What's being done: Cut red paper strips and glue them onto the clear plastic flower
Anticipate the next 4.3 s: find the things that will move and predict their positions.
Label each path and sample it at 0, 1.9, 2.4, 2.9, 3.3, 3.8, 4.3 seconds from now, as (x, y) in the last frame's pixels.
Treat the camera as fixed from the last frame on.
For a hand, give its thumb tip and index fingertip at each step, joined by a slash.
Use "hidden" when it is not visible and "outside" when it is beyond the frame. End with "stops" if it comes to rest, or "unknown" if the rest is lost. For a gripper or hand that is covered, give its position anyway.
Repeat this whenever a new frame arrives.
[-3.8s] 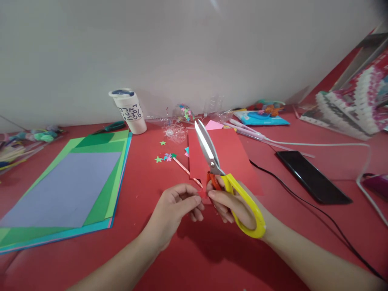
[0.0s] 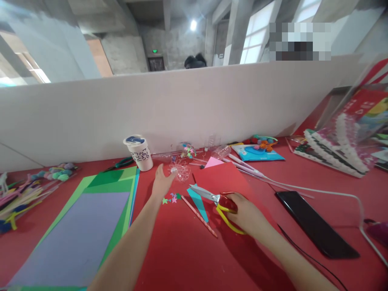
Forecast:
scissors with yellow and red handles: (219, 202) (199, 200) stops
clear plastic flower: (178, 171) (195, 260) (192, 259) (195, 263) stops
yellow hot glue gun: hidden (231, 167) (230, 167) (229, 166) (247, 149) (252, 163) (249, 177)
left hand: (172, 169)/(168, 164) (192, 252)/(190, 255) (187, 248)/(189, 252) (187, 255)/(188, 256) (188, 254)/(189, 256) (191, 260)/(186, 264) (179, 261)/(179, 237)
right hand: (227, 209)/(221, 197) (232, 174)/(234, 170) unknown

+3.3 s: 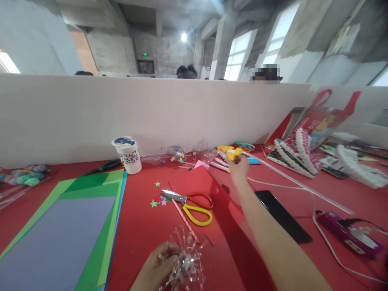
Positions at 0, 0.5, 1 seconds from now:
yellow hot glue gun: (231, 154) (236, 165) (233, 177)
left hand: (179, 253)/(179, 257) (181, 260)/(176, 265) (170, 261)/(168, 239)
right hand: (227, 155)/(230, 153) (235, 170)/(235, 169) (234, 182)/(230, 181)

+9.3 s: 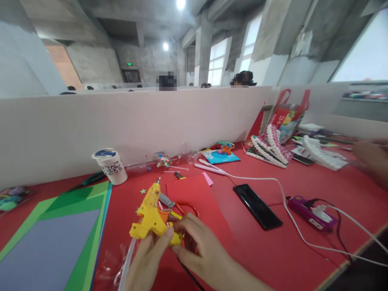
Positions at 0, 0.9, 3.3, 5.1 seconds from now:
pink paper piece: (208, 179) (208, 179) (210, 183) (211, 186)
left hand: (171, 232)/(166, 237) (162, 221)/(157, 225) (165, 231)/(164, 251) (170, 226)/(174, 234)
right hand: (177, 250)/(170, 237) (212, 197)/(213, 193) (209, 185)/(209, 183) (204, 250)/(199, 249)

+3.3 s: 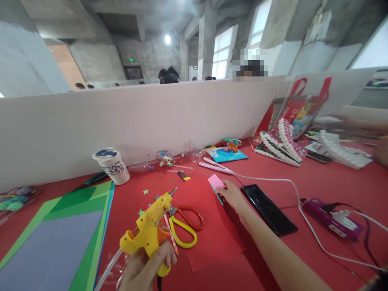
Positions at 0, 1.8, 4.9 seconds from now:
yellow hot glue gun: (149, 229) (158, 228) hidden
left hand: (166, 241)/(166, 262) (172, 234)/(177, 242) unknown
right hand: (214, 185)/(215, 183) (211, 260)/(205, 257) (214, 166)/(214, 161)

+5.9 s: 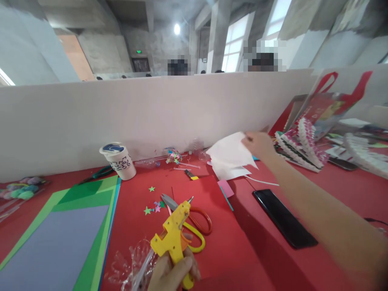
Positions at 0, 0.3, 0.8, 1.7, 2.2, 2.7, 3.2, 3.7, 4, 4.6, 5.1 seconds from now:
yellow hot glue gun: hidden (172, 231) (170, 236) (166, 245) (168, 248) (167, 243) (166, 241) (164, 239) (164, 237) (162, 234) (163, 233)
white tissue sheet: (227, 178) (229, 199) (199, 228) (178, 221) (192, 241) (188, 238) (186, 232) (197, 245) (207, 249) (197, 219) (198, 226)

